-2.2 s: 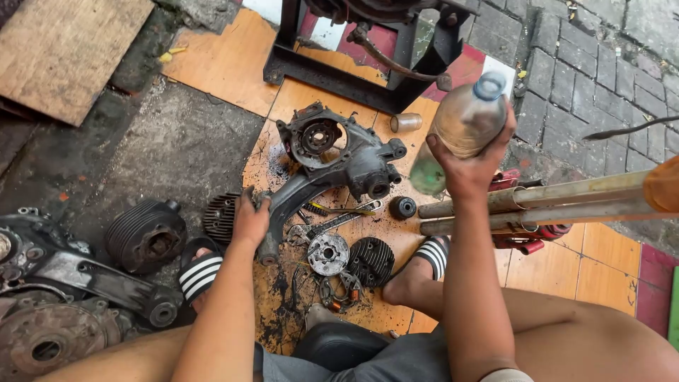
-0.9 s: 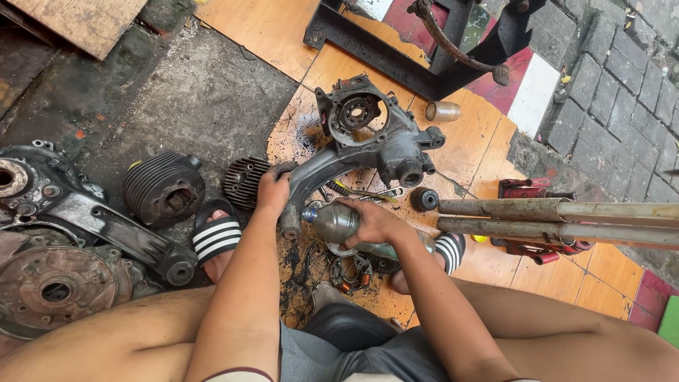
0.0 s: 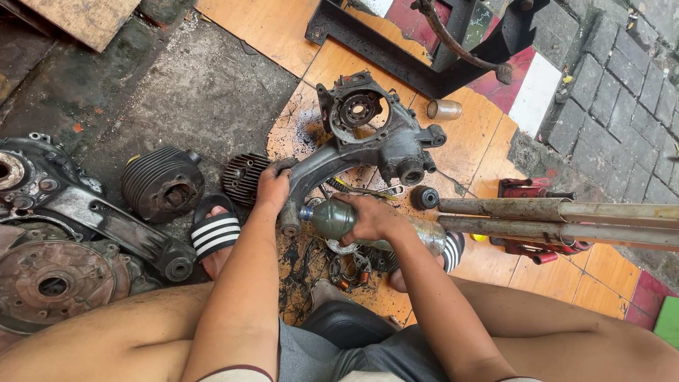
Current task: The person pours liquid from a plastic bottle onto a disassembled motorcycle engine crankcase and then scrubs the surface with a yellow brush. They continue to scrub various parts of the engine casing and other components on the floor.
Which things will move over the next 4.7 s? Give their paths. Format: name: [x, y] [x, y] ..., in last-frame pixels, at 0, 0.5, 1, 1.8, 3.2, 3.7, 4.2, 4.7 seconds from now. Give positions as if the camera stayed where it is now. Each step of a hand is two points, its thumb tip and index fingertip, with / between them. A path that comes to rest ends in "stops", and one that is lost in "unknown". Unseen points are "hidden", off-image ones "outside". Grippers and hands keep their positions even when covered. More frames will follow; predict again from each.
clear plastic bottle: [366, 226] [366, 225] [366, 223] [365, 221] [364, 210] [361, 206] [412, 181] [485, 141]
grey engine crankcase with long arm: [359, 144] [359, 145] [359, 145] [359, 146] [358, 147] [357, 147] [360, 146] [377, 148]
left hand: [291, 178]/[298, 170] [291, 178]/[298, 170] [291, 179]/[299, 171] [292, 179]/[299, 171] [284, 172]/[299, 167] [287, 173]/[301, 170] [287, 169]/[288, 170] [312, 179]/[307, 172]
right hand: [341, 243]/[333, 198] [340, 241]/[331, 196] [339, 240]/[332, 195] [339, 237]/[330, 193] [334, 223]/[335, 185] [336, 218]/[340, 179] [409, 201]/[418, 141] [476, 139]/[538, 132]

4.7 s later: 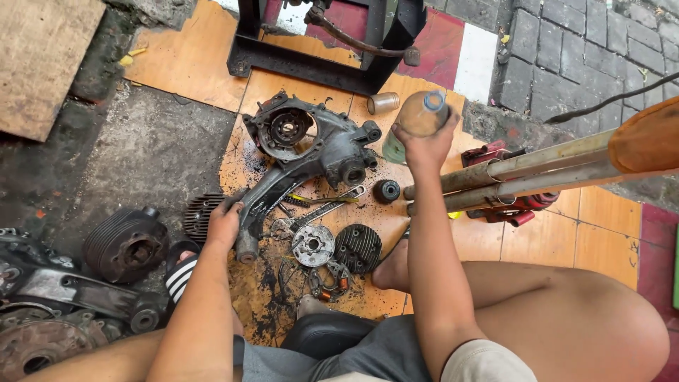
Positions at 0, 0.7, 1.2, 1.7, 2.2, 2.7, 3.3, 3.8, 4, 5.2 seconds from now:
grey engine crankcase with long arm: [308, 159] [303, 160] [299, 161] [300, 161] [299, 162] [298, 161] [301, 159] [300, 162] [300, 163] [319, 179]
yellow scrubbing brush: [313, 201] [313, 201] [313, 201] [304, 214] [278, 207] [285, 202] [276, 208] [269, 220] [271, 226] [291, 227]
left hand: [250, 205]/[248, 199] [246, 210]/[247, 201] [241, 209]/[238, 208] [241, 205]/[241, 206] [236, 201]/[235, 205] [238, 203]/[237, 206] [240, 203]/[236, 206] [240, 204]/[236, 206] [239, 204]/[235, 206] [277, 264]/[254, 269]
right hand: [391, 126]/[447, 104] [400, 122]/[440, 110] [323, 217]/[321, 194] [329, 227]/[333, 210] [293, 218]/[298, 211] [301, 211]/[305, 204] [294, 214]/[298, 213] [288, 229]/[292, 227] [290, 236]/[293, 228] [301, 235]/[307, 230]

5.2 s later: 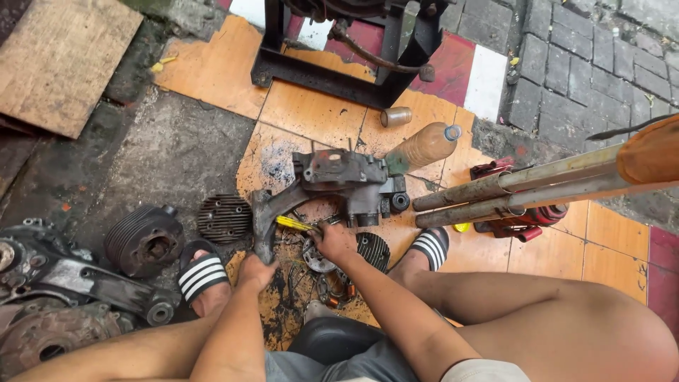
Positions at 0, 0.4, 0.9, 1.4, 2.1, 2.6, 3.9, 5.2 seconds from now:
grey engine crankcase with long arm: [329, 183] [324, 167] [323, 157] [323, 156] [331, 134] [310, 116] [292, 121] [292, 120]
yellow scrubbing brush: [301, 226] [296, 218] [297, 212] [315, 190] [312, 173] [313, 149] [291, 170] [308, 152]
left hand: [285, 263]/[262, 267] [282, 251]/[259, 256] [278, 234]/[250, 240] [271, 219]/[254, 236] [276, 178]/[256, 200] [274, 166]/[243, 156] [234, 170]/[234, 175] [237, 177]/[235, 180]
right hand: [310, 235]/[315, 231] [307, 225]/[312, 223] [307, 225]/[314, 223] [322, 207]/[324, 202] [315, 192]/[313, 183] [318, 173]/[319, 164] [305, 203]/[302, 195] [323, 172]/[321, 165]

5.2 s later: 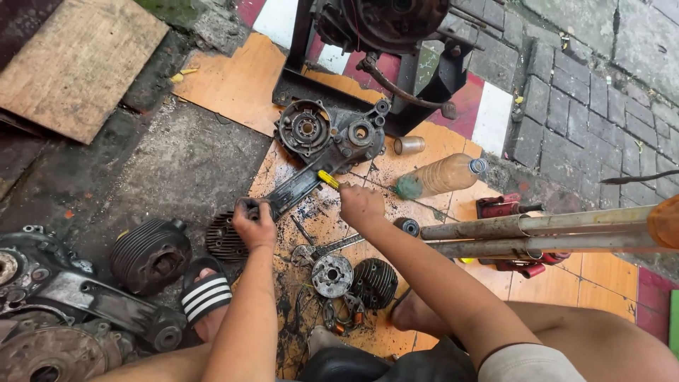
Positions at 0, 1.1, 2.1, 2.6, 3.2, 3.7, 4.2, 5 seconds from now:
yellow scrubbing brush: [334, 184] [310, 200] [293, 194] [294, 192] [290, 190] [293, 189] [294, 185] [300, 190]
right hand: [348, 205]/[346, 197] [315, 218]/[315, 213] [305, 222]/[299, 213] [304, 213]/[301, 208] [303, 215]/[297, 206] [304, 211]/[300, 205] [314, 201]/[306, 194] [311, 209]/[306, 204]

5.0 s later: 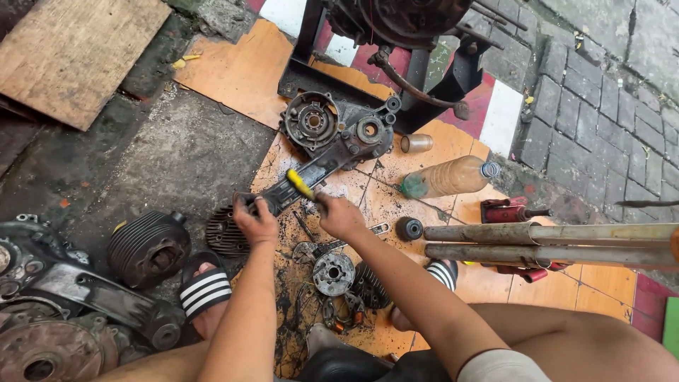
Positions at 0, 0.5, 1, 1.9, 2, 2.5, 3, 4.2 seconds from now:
yellow scrubbing brush: [306, 189] [316, 204] [303, 202] [319, 193] [316, 192] [332, 174] [339, 170] [309, 216]
right hand: [317, 209]/[311, 203] [328, 221]/[324, 216] [314, 225]/[308, 213] [332, 219]/[331, 216] [331, 214]/[331, 214] [349, 188]/[349, 189] [354, 189]/[354, 189] [316, 239]/[314, 227]

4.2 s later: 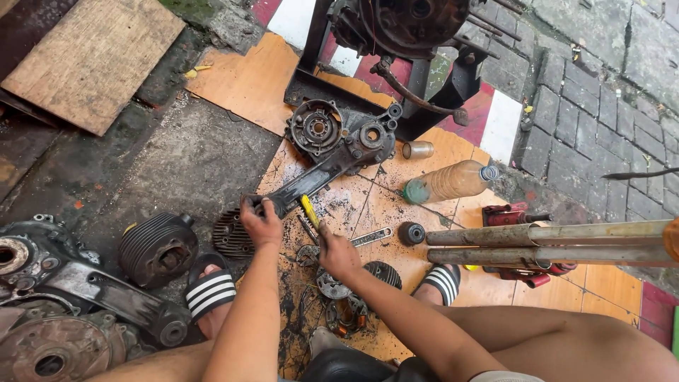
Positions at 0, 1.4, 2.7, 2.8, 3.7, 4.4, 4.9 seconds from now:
yellow scrubbing brush: [313, 216] [316, 208] [340, 188] [341, 188] [299, 185] [296, 186] [312, 186]
right hand: [320, 239]/[318, 228] [329, 236]/[324, 222] [349, 219]/[343, 209] [344, 206]/[342, 201] [309, 184]/[313, 183] [320, 185]/[318, 184] [321, 193]/[326, 189]

